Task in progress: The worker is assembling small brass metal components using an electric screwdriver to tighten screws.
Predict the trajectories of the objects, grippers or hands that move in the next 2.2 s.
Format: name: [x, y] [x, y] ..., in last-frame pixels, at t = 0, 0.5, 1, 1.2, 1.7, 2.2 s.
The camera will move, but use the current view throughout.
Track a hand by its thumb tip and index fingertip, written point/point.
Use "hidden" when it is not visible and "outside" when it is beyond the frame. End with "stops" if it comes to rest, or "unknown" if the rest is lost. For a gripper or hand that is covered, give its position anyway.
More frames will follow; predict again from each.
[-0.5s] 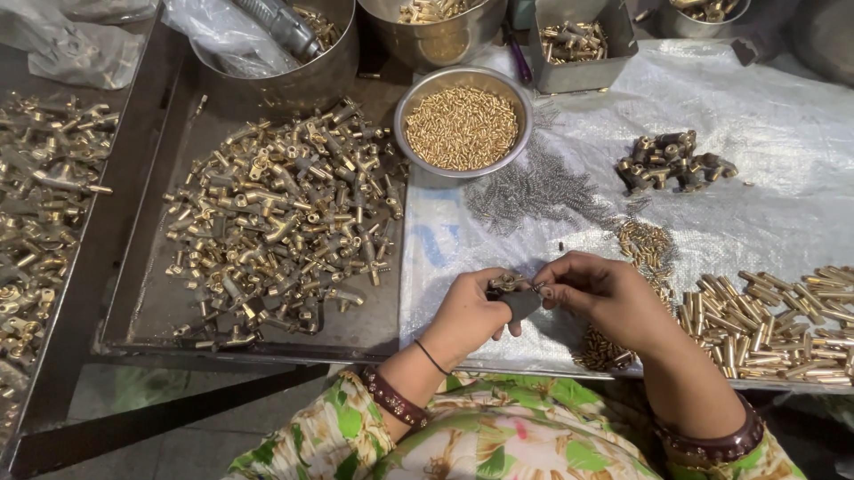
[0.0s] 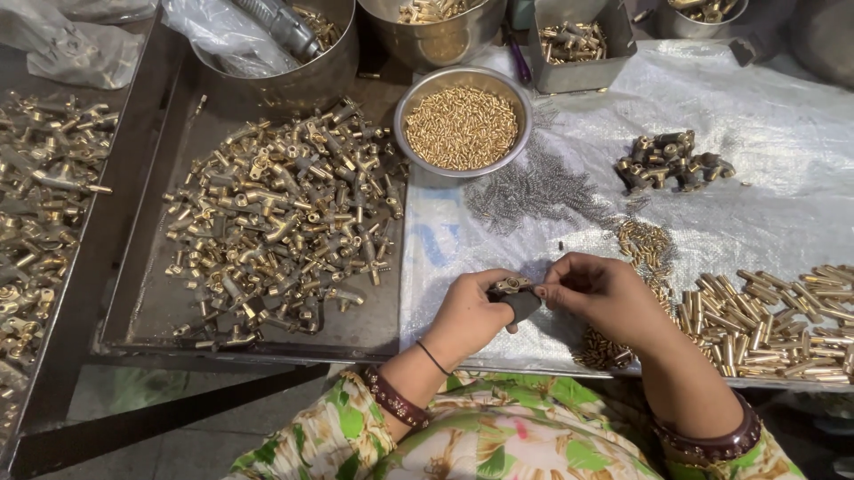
dark brass valve body: [515, 297] [518, 305] [514, 297] [523, 311] [527, 307] [530, 310]
left hand: [523, 303]/[529, 287] [520, 314]/[527, 297] [521, 305]/[535, 288] [534, 313]/[545, 298] [526, 320]/[551, 305] [525, 329]/[545, 310]
right hand: [548, 292]/[547, 290] [536, 301]/[523, 285] [731, 280]/[740, 269] [727, 282]/[737, 278] [665, 247]/[660, 229] [552, 281]/[544, 274]

